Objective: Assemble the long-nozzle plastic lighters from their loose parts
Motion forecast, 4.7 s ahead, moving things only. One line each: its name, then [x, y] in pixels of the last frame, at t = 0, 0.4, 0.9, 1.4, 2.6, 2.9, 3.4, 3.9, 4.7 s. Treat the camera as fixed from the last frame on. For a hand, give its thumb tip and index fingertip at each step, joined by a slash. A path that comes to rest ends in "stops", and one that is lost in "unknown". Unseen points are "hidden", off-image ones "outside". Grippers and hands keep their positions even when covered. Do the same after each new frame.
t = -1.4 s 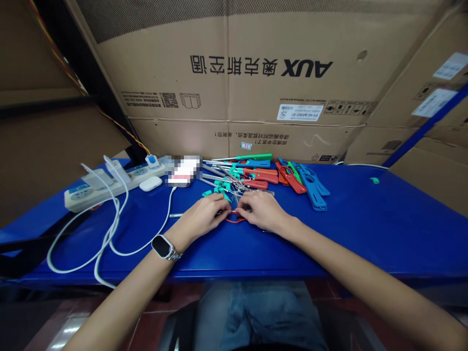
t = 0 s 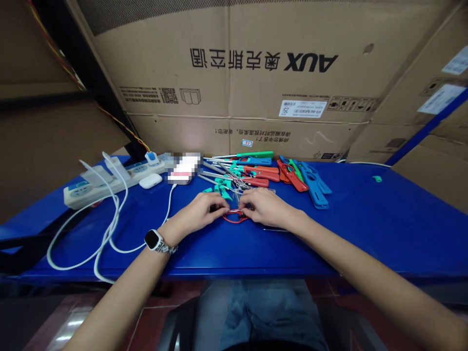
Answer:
red lighter shell half: [296, 181] [296, 181] [296, 181] [296, 181] [291, 171] [297, 175] [261, 192] [254, 189] [258, 187]
left hand: [229, 208]/[229, 214] [221, 212]/[224, 213] [222, 210]/[227, 212] [225, 213]/[227, 213] [274, 170]/[279, 170] [276, 171]/[282, 166] [239, 191]/[240, 190] [236, 191]/[240, 185] [236, 188]/[239, 183]
right hand: [244, 209]/[243, 213] [245, 208]/[244, 212] [246, 207]/[245, 210] [246, 206]/[245, 210] [291, 179]/[294, 169] [291, 181]/[293, 174] [259, 200]/[256, 190] [262, 196]/[261, 188] [266, 192]/[267, 194]

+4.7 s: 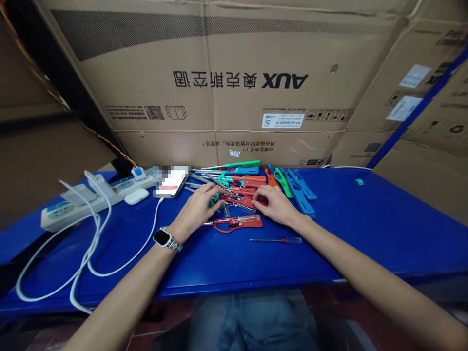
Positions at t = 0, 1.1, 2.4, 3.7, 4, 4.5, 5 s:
green lighter trigger: hidden [222, 198] [225, 223] [232, 222] stops
left hand: [224, 200]/[227, 194] [222, 202]/[230, 197] [220, 219]/[224, 222] [225, 232]/[224, 234] [225, 231]/[226, 233] [224, 224]/[227, 223] [231, 197]/[238, 192]
right hand: [253, 202]/[255, 204] [231, 210]/[230, 204] [240, 221]/[239, 221] [233, 224]/[231, 224] [233, 224]/[233, 225] [244, 205]/[238, 202] [260, 199]/[254, 197]

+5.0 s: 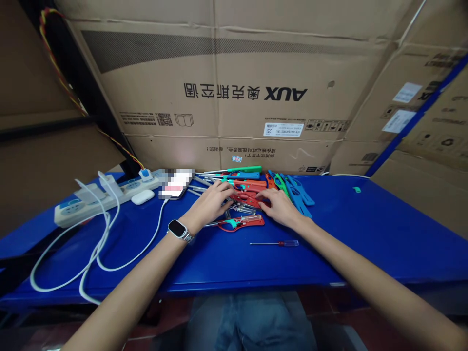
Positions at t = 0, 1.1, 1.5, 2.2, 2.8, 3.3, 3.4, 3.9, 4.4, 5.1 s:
red lighter body with long metal nozzle: [238, 222] [238, 222] [238, 222] [233, 224] [235, 224] [234, 221] [235, 218] [248, 217] [250, 217] [253, 204]
red lighter shell half: [246, 199] [237, 208] [233, 216] [233, 221] [236, 222] [236, 220] [234, 217] hidden hidden hidden
left hand: [233, 200]/[239, 196] [220, 211]/[220, 203] [217, 217]/[216, 215] [219, 224]/[218, 225] [221, 225]/[218, 226] [223, 220]/[224, 214] [227, 219]/[228, 211] [213, 201]/[211, 201] [224, 198]/[219, 199] [218, 178]/[218, 179]
right hand: [260, 202]/[255, 201] [251, 213]/[242, 203] [250, 220]/[242, 210] [250, 223]/[244, 217] [249, 225]/[245, 220] [242, 227]/[239, 219] [238, 224]/[239, 221] [238, 204]/[246, 209] [241, 204]/[241, 204] [243, 184]/[240, 189]

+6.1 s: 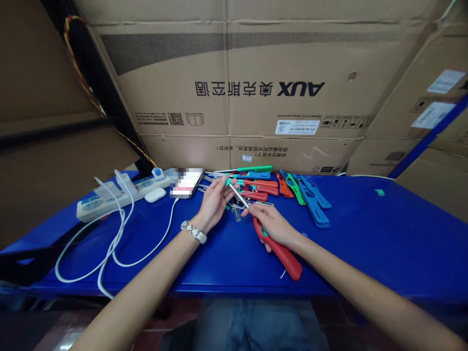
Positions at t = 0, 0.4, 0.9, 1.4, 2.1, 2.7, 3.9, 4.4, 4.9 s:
red lighter body with long metal nozzle: [269, 240] [258, 241] [250, 246] [250, 246] [247, 248] [248, 250] [260, 228] [254, 221] [247, 204]
green lighter trigger: [265, 233] hidden hidden hidden hidden hidden [252, 221] [248, 217] hidden
left hand: [227, 177]/[229, 177] [223, 176]/[227, 178] [219, 178]/[222, 181] [221, 175]/[225, 183] [216, 167]/[221, 184] [213, 165]/[221, 184] [257, 189]/[265, 199] [248, 182]/[258, 193] [244, 182]/[256, 190]
right hand: [249, 208]/[242, 215] [240, 208]/[240, 217] [235, 210]/[237, 220] [236, 210]/[237, 220] [233, 212]/[235, 222] [232, 212]/[234, 223] [253, 180]/[247, 205] [243, 206]/[240, 208] [238, 200]/[239, 212]

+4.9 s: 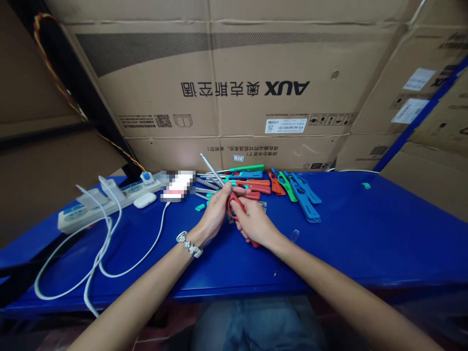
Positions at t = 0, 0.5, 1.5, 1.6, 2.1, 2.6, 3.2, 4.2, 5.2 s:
red lighter body with long metal nozzle: [236, 205] [237, 205] [249, 229] [250, 231] [236, 232] stops
green nozzle collar: hidden [229, 190] hidden hidden [214, 229] stops
small screwdriver with translucent purple handle: [292, 241] [292, 241] [292, 241] [292, 241] [288, 246] [290, 214] [237, 188] [243, 191] [243, 189]
left hand: [235, 182]/[248, 189] [224, 174]/[237, 182] [232, 230]/[234, 228] [230, 232]/[232, 230] [281, 233]/[275, 232] [283, 222]/[276, 224] [227, 200]/[227, 203] [229, 210]/[227, 207] [224, 209]/[225, 209]
right hand: [230, 201]/[232, 213] [232, 204]/[231, 208] [258, 231]/[245, 218] [275, 232]/[259, 225] [298, 238]/[289, 235] [296, 216]/[295, 212] [231, 190]/[237, 197] [236, 186]/[238, 192] [236, 189]/[237, 194]

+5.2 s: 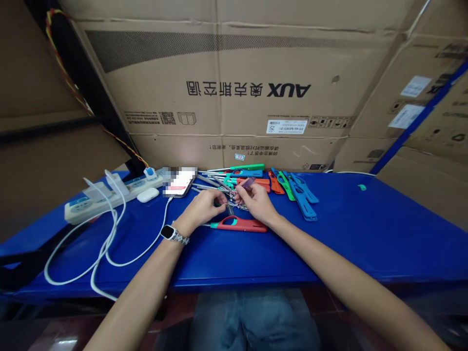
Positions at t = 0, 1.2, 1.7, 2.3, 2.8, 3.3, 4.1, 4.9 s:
red lighter body with long metal nozzle: [237, 224] [246, 225] [237, 220] [237, 220] [238, 220] [240, 221] [230, 221] [230, 221]
small screwdriver with translucent purple handle: [244, 187] [269, 189] [267, 191] [260, 195] [257, 195] [255, 196] [250, 194] [248, 191]
left hand: [225, 206]/[225, 206] [251, 229]/[254, 222] [246, 226]/[244, 214] [248, 223]/[244, 219] [249, 223]/[245, 219] [250, 215]/[248, 208] [256, 180]/[261, 184] [263, 182]/[261, 179]
right hand: [236, 186]/[237, 192] [262, 185]/[264, 193] [260, 188]/[262, 195] [253, 193]/[256, 199] [249, 196]/[252, 202] [246, 197]/[250, 202] [250, 195]/[252, 199] [246, 198]/[250, 199]

